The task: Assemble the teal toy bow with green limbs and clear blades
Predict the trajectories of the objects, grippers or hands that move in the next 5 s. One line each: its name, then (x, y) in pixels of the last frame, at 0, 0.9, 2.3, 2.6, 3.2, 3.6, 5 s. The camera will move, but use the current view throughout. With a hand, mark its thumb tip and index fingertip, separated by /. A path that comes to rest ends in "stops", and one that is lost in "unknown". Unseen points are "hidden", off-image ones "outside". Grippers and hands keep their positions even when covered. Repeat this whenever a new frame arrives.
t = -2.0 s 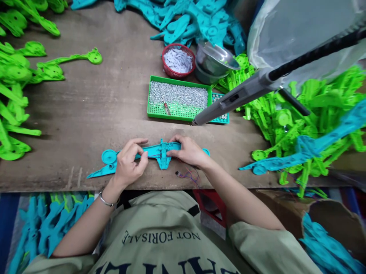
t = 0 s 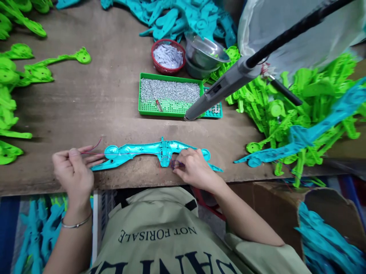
teal toy bow body: (165, 151) (165, 142) (173, 145) (178, 145) (182, 143) stops
thin red LED wire harness: (152, 154) (150, 145) (182, 131) (208, 145) (195, 140) stops
left hand: (82, 146)/(74, 154) (72, 144)/(76, 152) (131, 161)/(129, 146) (151, 152)/(155, 145) (189, 151)/(191, 149) (186, 152)/(191, 147) (187, 153)/(189, 145)
right hand: (175, 167)/(176, 168) (178, 140)/(173, 140) (174, 133)/(173, 136) (208, 145)/(205, 150) (200, 140)/(196, 145) (197, 140)/(193, 146) (196, 139)/(194, 145)

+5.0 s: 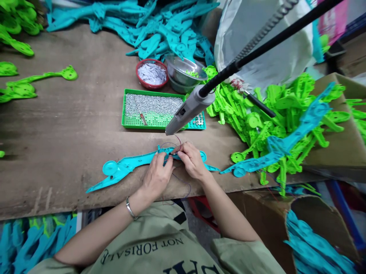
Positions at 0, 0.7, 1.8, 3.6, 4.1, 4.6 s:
left hand: (171, 165)/(172, 156) (170, 164)/(172, 156) (110, 147)/(113, 136) (55, 117)/(67, 111) outside outside

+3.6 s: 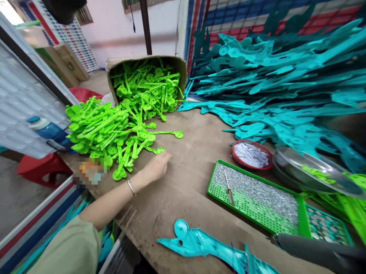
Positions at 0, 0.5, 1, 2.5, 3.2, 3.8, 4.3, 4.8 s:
green plastic bow limb: hidden (122, 141) (117, 148) (174, 220) (173, 222) (174, 226) stops
thin red LED wire harness: hidden hidden hidden (223, 241) (227, 242) (225, 239) (215, 249) (229, 258)
left hand: (161, 160)/(169, 159) (129, 148)/(130, 142) (120, 150)/(112, 139) (175, 193)/(172, 182) (171, 196)/(167, 185) outside unknown

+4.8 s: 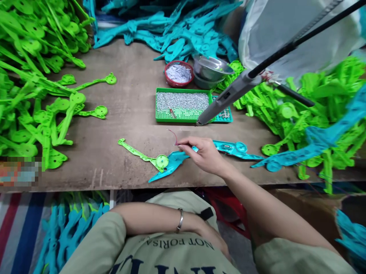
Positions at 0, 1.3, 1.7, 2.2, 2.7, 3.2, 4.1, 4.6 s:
thin red LED wire harness: (178, 144) (152, 164) (150, 159) (148, 153) (146, 155) (146, 154) (149, 154) (150, 156)
left hand: (228, 254)/(225, 264) (152, 167)/(150, 175) (148, 164)/(148, 166) (145, 162)/(141, 153) (147, 162)/(143, 152) (148, 169)/(147, 157) (139, 160)/(128, 150) (150, 158)/(141, 149)
right hand: (179, 144)/(174, 146) (159, 164)/(149, 165) (156, 162)/(146, 156) (150, 153)/(147, 155) (150, 154)/(145, 156) (150, 155)/(147, 152) (152, 159)/(147, 149) (155, 162)/(146, 154)

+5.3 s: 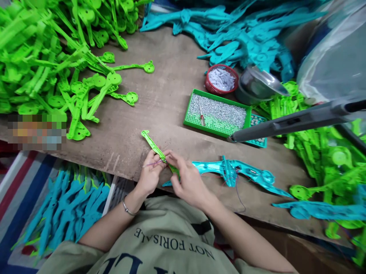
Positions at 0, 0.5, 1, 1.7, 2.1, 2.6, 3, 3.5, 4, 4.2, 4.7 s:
thin red LED wire harness: (160, 161) (156, 152) (154, 152) (156, 151) (156, 149) (154, 148) (153, 147) (155, 148) (153, 147) (155, 146) (157, 148)
left hand: (169, 161)/(161, 149) (167, 163)/(159, 150) (161, 155)/(152, 145) stops
right hand: (175, 173)/(165, 150) (161, 153)/(151, 153) (155, 151)/(152, 153) (158, 151)/(156, 154) (158, 148)/(154, 150) (148, 150)/(141, 151) (156, 144)/(150, 146) (157, 146)/(150, 141) (153, 146)/(151, 141) (155, 146)/(154, 140) (158, 146)/(151, 141)

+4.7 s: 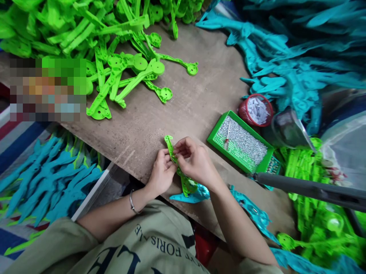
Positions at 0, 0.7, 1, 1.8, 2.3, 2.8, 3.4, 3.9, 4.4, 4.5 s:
thin red LED wire harness: (176, 158) (175, 154) (174, 155) (174, 156) (177, 158) (173, 158) (182, 172) stops
left hand: (179, 163)/(173, 152) (178, 164)/(173, 152) (178, 162)/(172, 152) (178, 161)/(172, 153) (179, 163)/(172, 154) (179, 164)/(170, 153) (182, 170)/(171, 151) (184, 173)/(172, 152) stops
right hand: (179, 156)/(175, 150) (176, 153)/(172, 148) (176, 155)/(172, 152) (175, 155)/(175, 154) (179, 157)/(180, 150) (179, 161)/(171, 156) (185, 185)/(187, 178) (186, 183)/(184, 177) (183, 181)/(179, 180) (184, 183)/(179, 182)

